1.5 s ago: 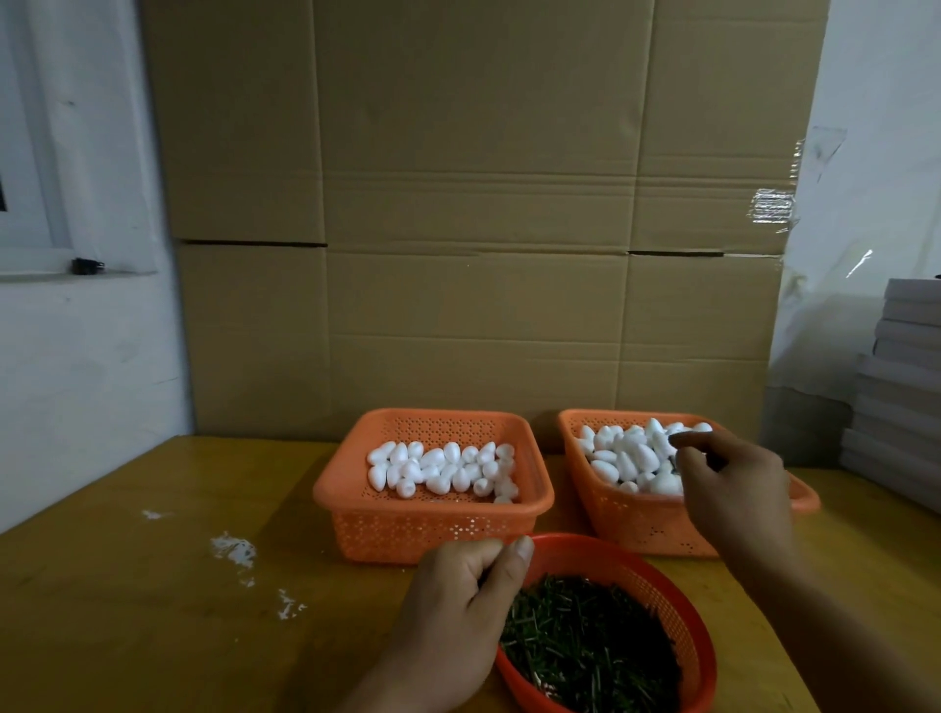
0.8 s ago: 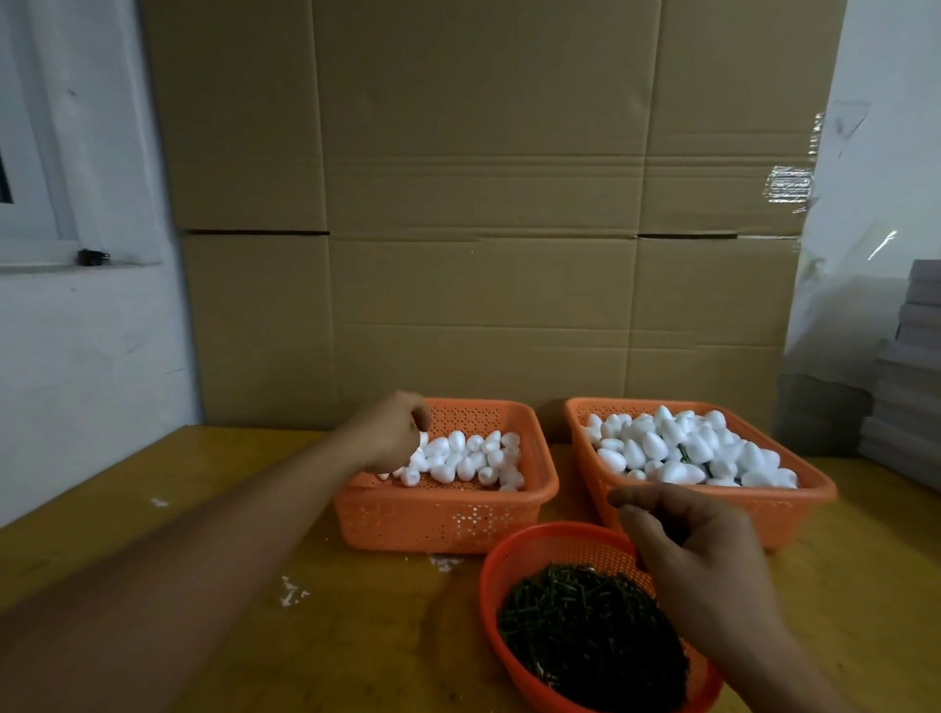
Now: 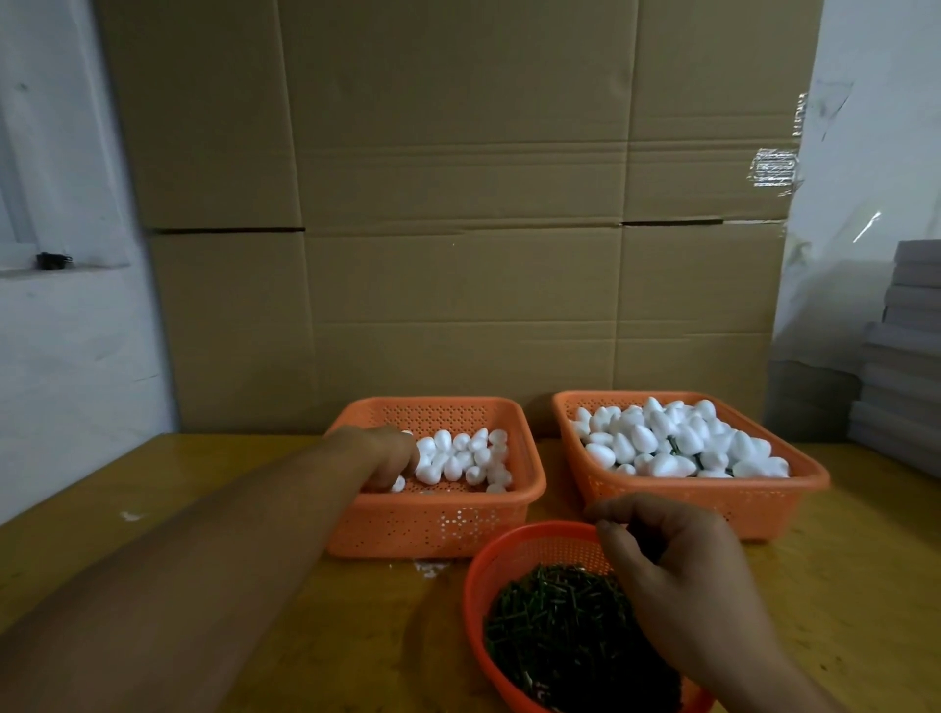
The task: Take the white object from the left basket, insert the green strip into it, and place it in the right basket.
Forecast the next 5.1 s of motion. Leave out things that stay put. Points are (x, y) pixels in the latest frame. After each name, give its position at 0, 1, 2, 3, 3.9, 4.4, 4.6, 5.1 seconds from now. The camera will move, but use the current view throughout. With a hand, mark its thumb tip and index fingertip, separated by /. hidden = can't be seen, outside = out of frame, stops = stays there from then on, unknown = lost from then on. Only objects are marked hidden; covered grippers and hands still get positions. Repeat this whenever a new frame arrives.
white foam bud: hidden (469, 450) (516, 552) (498, 535) (495, 542) (500, 553) (504, 559) (509, 537)
green stem strip: hidden hidden hidden (540, 586) (522, 557) (519, 560) (521, 563) hidden
left hand: (394, 475)/(414, 457) (469, 467)/(471, 443) (539, 575)/(551, 540) (493, 516)/(514, 529) (500, 509)/(517, 535) (507, 513)/(516, 549) (513, 523)/(514, 557) (534, 546)/(536, 541)
right hand: (597, 524)/(579, 521) (590, 530)/(571, 530) (535, 664)/(564, 631) (554, 586)/(560, 593) (533, 554)/(530, 615) (526, 569)/(538, 600) (523, 570)/(518, 580) (526, 573)/(523, 569)

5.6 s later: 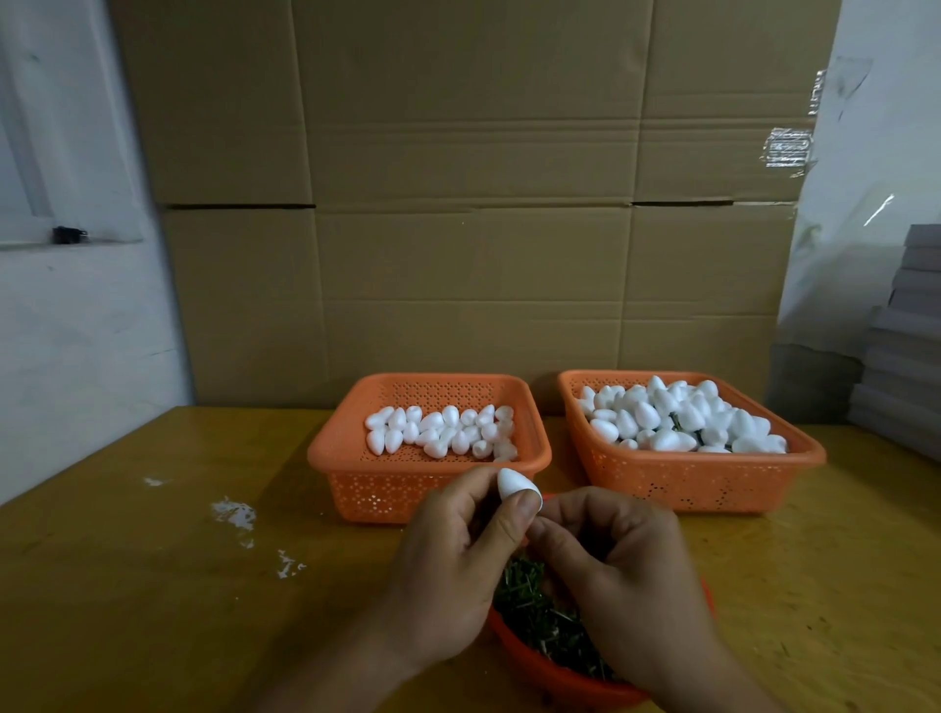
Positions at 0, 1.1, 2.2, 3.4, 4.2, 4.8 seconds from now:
white foam bud: (518, 488) (688, 378) (650, 379) stops
white foam bud: hidden hidden hidden hidden (501, 400) (551, 537)
left hand: (538, 497)/(542, 526) (536, 507)/(553, 524) (496, 470)/(466, 512) (431, 453)/(445, 449) (508, 404)/(525, 396) (560, 560)/(588, 514)
right hand: (526, 523)/(527, 535) (700, 397)/(691, 412) (710, 385)/(697, 369) (591, 517)/(580, 520) (579, 568)/(565, 569) (556, 591)/(552, 554)

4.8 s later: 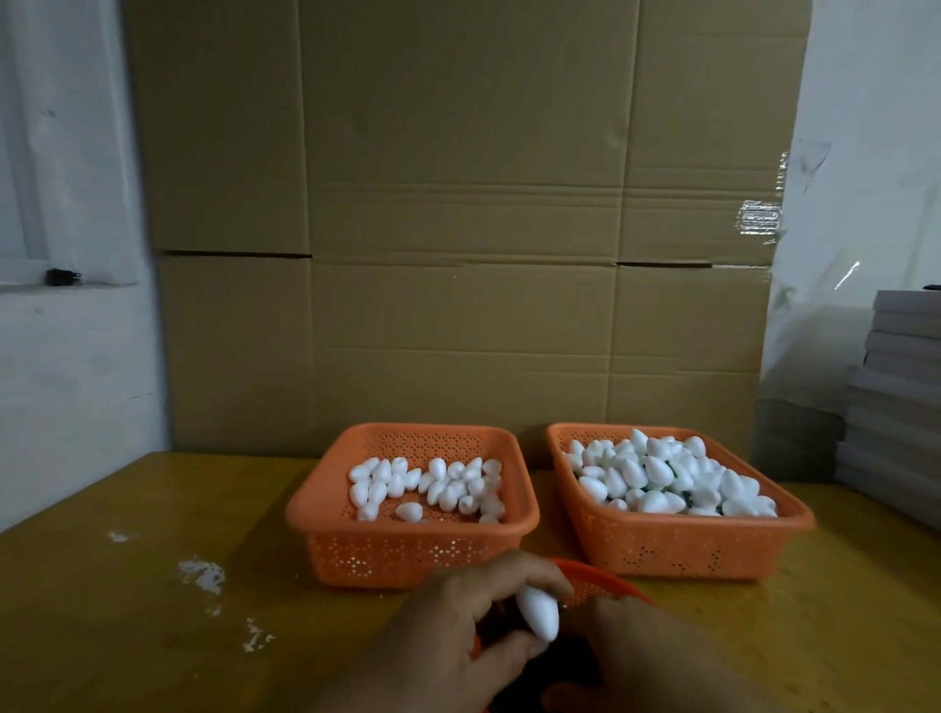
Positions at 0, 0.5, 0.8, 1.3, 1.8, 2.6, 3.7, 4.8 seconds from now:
white foam bud: (538, 613) (532, 592) (510, 584) (486, 564) (490, 577) (514, 591) (511, 565) (673, 445)
left hand: (548, 638)/(577, 588) (547, 603)/(570, 561) (513, 564)/(517, 567) (488, 528)/(514, 555) (499, 528)/(504, 592) (535, 553)/(530, 598) (533, 574)/(537, 576) (527, 585)/(529, 604)
right hand: (543, 670)/(540, 626) (543, 650)/(535, 614) (542, 650)/(539, 636) (547, 569)/(563, 611) (533, 602)/(522, 603) (526, 619)/(513, 602) (521, 602)/(512, 607) (685, 449)/(694, 473)

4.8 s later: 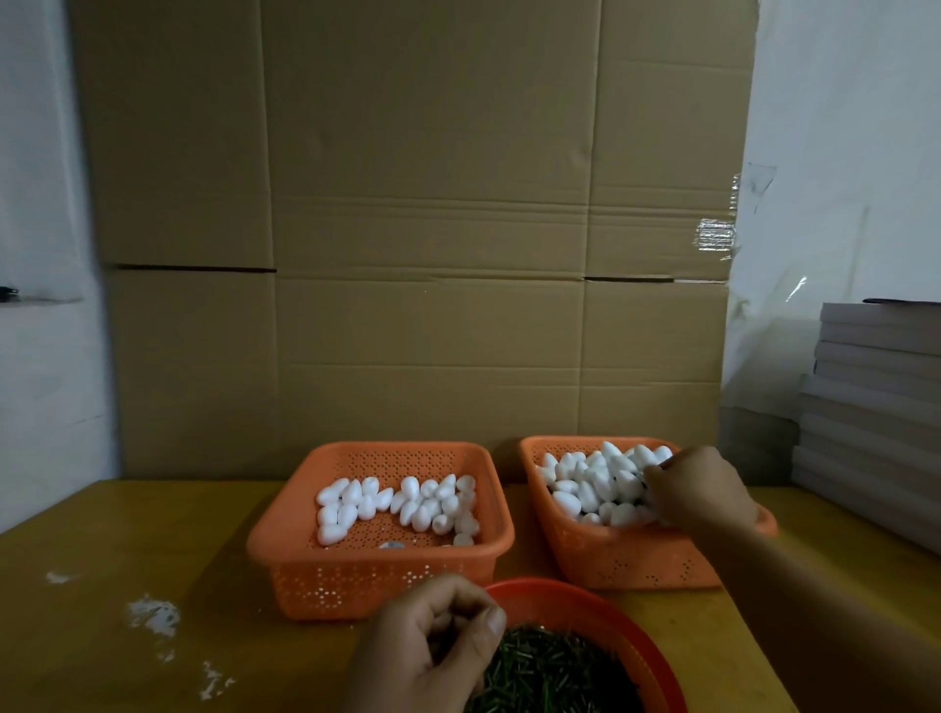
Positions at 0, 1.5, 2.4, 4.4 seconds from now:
left hand: (503, 612)/(506, 632) (509, 621)/(512, 636) (507, 616)/(498, 647) (415, 476)/(427, 472)
right hand: (654, 461)/(663, 484) (659, 471)/(659, 496) (653, 471)/(647, 494) (539, 632)/(519, 630)

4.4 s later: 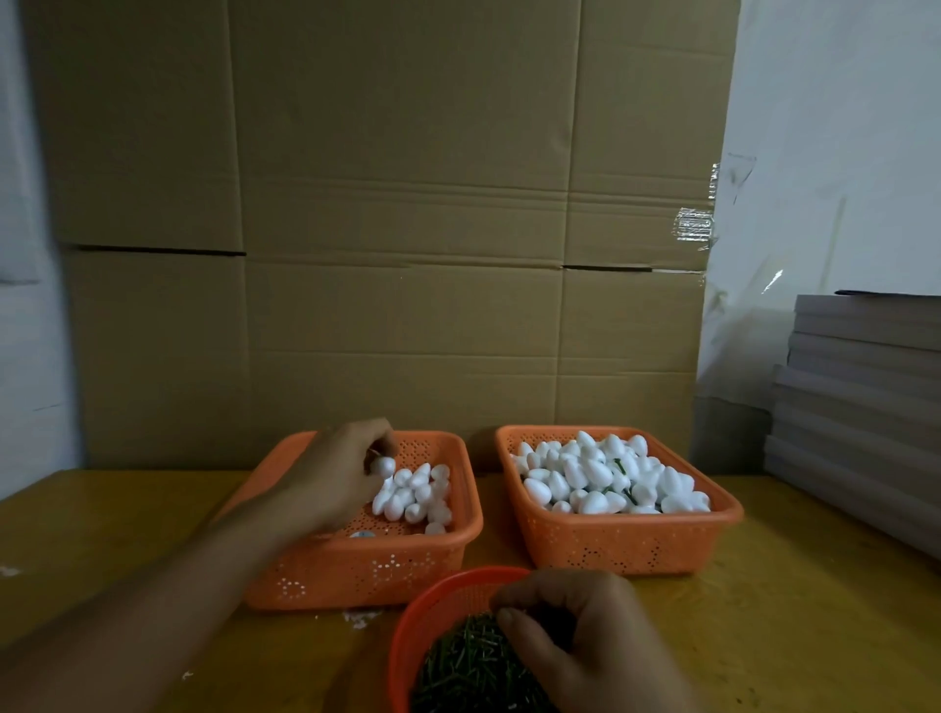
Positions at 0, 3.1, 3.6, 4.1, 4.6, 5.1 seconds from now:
white foam bud: (382, 466) hidden (426, 614) (442, 565) (450, 567) (448, 577)

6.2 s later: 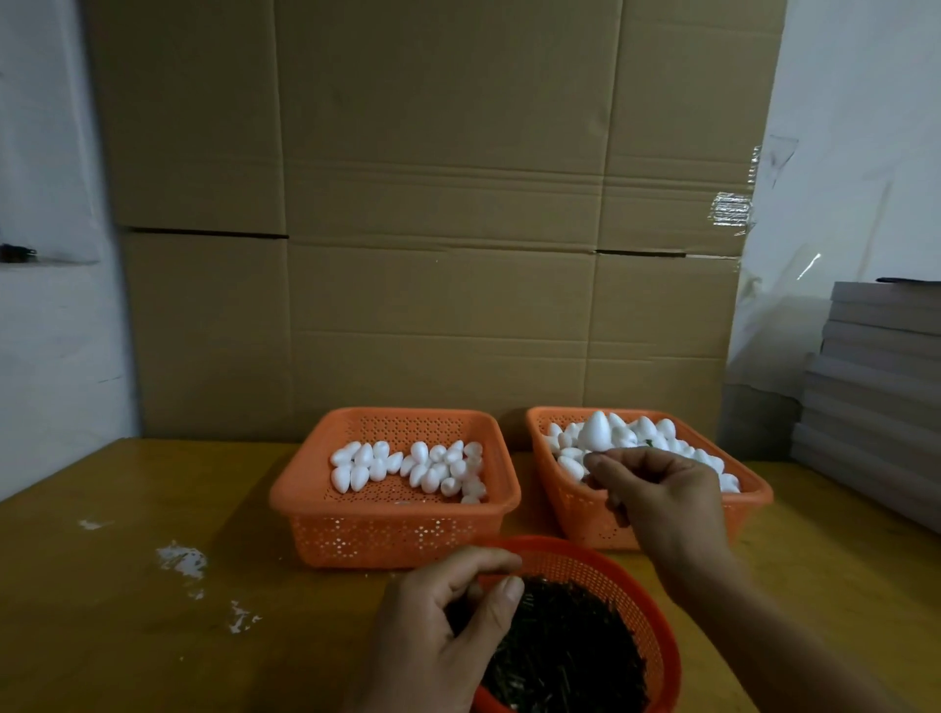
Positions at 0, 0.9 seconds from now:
white foam bud: (595, 432) (630, 421)
left hand: (525, 593)/(533, 565) (536, 616)/(538, 583)
right hand: (592, 462)/(590, 469) (650, 432)/(639, 444)

